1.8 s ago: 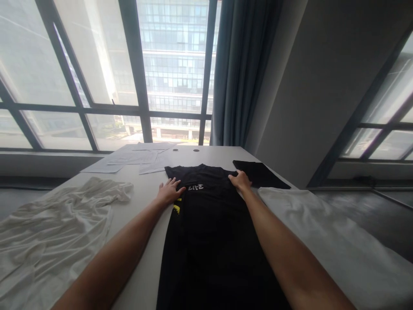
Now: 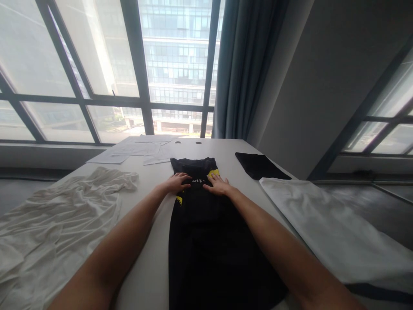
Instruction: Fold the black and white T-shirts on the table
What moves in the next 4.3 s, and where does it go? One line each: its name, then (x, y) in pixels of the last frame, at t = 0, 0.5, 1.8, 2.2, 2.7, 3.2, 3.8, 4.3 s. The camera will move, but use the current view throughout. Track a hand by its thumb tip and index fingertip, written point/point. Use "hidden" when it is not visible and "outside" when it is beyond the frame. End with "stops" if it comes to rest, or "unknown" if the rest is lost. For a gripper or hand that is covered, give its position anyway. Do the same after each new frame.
black T-shirt with white and yellow print: (203, 215) (203, 218) (201, 217) (200, 215) (199, 212) (197, 209) (197, 207) (197, 203)
left hand: (190, 185)/(192, 178) (185, 169)/(183, 169) (190, 172)/(190, 177) (193, 180)/(188, 172) (190, 176)/(189, 172) (187, 176)/(183, 172) (185, 174)/(182, 169) (187, 179)/(185, 174)
right hand: (202, 185)/(206, 176) (202, 169)/(205, 170) (196, 171)/(195, 170) (200, 177)/(204, 170) (187, 186)/(194, 176) (189, 181)/(194, 173) (183, 174)/(191, 170) (187, 168)/(191, 165)

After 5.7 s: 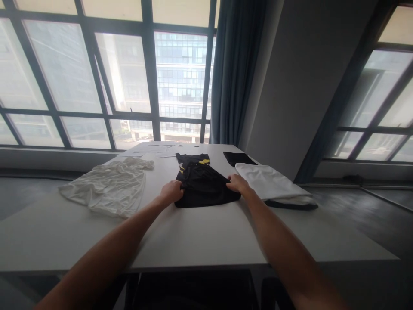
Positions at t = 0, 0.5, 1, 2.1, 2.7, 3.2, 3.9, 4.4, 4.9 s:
left hand: (183, 189)/(184, 188) (202, 196)/(204, 189) (186, 190)/(189, 191) (188, 187)/(187, 176) (192, 190)/(191, 180) (187, 183)/(186, 176) (185, 160)/(184, 157) (190, 156)/(189, 155) (199, 164)/(197, 160)
right hand: (228, 185)/(227, 182) (210, 182)/(209, 181) (219, 187)/(217, 185) (202, 194)/(200, 187) (205, 179)/(207, 174) (204, 178)/(207, 174) (207, 167)/(207, 168) (211, 164)/(209, 166) (212, 163)/(211, 166)

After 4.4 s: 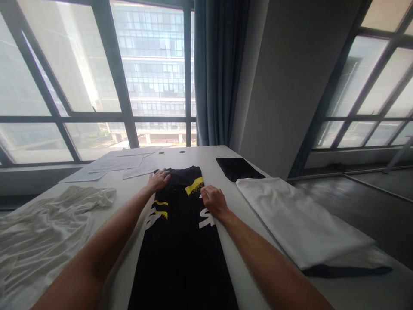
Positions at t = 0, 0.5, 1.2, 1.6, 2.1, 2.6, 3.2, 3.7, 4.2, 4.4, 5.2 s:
black T-shirt with white and yellow print: (181, 220) (182, 214) (182, 205) (180, 211) (177, 232) (174, 232) (176, 240) (176, 233) (179, 212) (176, 209) (177, 214)
left hand: (171, 176)/(170, 172) (185, 185)/(182, 178) (183, 195)/(180, 184) (175, 243)/(175, 217) outside/(152, 282) (147, 273)/(148, 264) (148, 297)/(151, 290) (145, 237)/(145, 235) (157, 209)/(156, 198) (177, 228)/(175, 213) (165, 255)/(164, 218)
right hand: (202, 190)/(200, 191) (204, 188)/(202, 192) (200, 201)/(198, 197) (196, 219)/(195, 209) (225, 253)/(207, 248) (209, 261)/(204, 254) (212, 261)/(208, 245) (205, 223)/(202, 216) (198, 204)/(199, 193) (179, 221)/(182, 205) (191, 223)/(194, 210)

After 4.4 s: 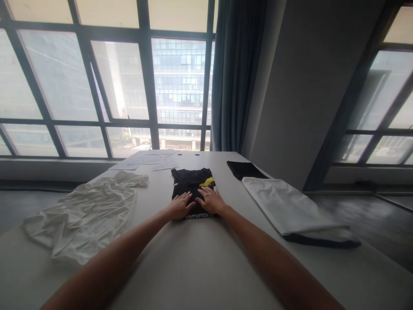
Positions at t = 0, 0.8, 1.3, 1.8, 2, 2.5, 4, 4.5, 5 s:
black T-shirt with white and yellow print: (194, 191) (195, 194) (194, 192) (196, 199) (193, 194) (192, 195) (199, 192) (221, 171) (239, 169)
left hand: (194, 203)/(193, 196) (186, 216)/(185, 197) (178, 212)/(180, 209) (174, 184)/(173, 187) (175, 173)/(174, 176) (175, 182)/(173, 179) (179, 190)/(174, 184) (182, 190)/(179, 187) (182, 190)/(180, 187)
right hand: (196, 198)/(198, 190) (205, 200)/(207, 195) (215, 198)/(215, 202) (213, 180)/(216, 185) (207, 171)/(208, 173) (202, 177)/(204, 176) unknown

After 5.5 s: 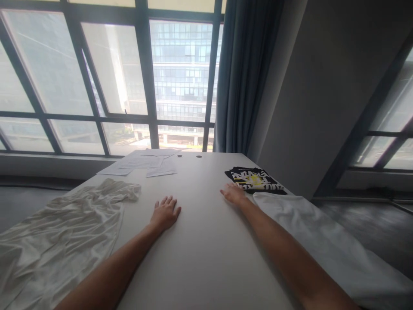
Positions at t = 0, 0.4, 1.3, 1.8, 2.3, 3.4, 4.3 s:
thin white T-shirt: (74, 228) (74, 228) (172, 235) (168, 237) (176, 242) (184, 231) (196, 206)
left hand: (179, 207)/(178, 201) (157, 202)/(154, 197) (179, 204)/(178, 199) (158, 225)/(150, 220) (157, 214)/(155, 201) (173, 206)/(166, 200) (181, 197)/(178, 190)
right hand: (222, 190)/(225, 186) (216, 206)/(216, 203) (217, 209)/(215, 203) (240, 204)/(236, 200) (230, 210)/(229, 204) (203, 206)/(210, 198) (214, 189)/(214, 186)

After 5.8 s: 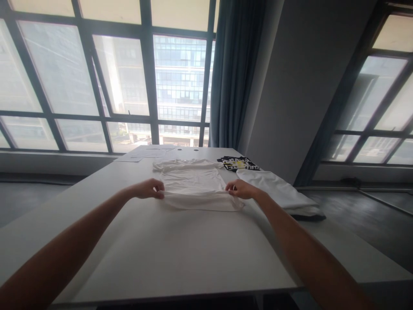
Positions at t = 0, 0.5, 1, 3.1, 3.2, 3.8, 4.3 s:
thin white T-shirt: (194, 183) (192, 188) (192, 197) (191, 194) (193, 194) stops
left hand: (165, 198)/(161, 196) (150, 220)/(149, 214) (171, 183)/(169, 180) unknown
right hand: (230, 194)/(226, 193) (240, 208)/(236, 204) (215, 181)/(215, 177) (213, 170)/(213, 169) (213, 170)/(213, 169) (213, 170)/(213, 169) (217, 168)/(219, 168)

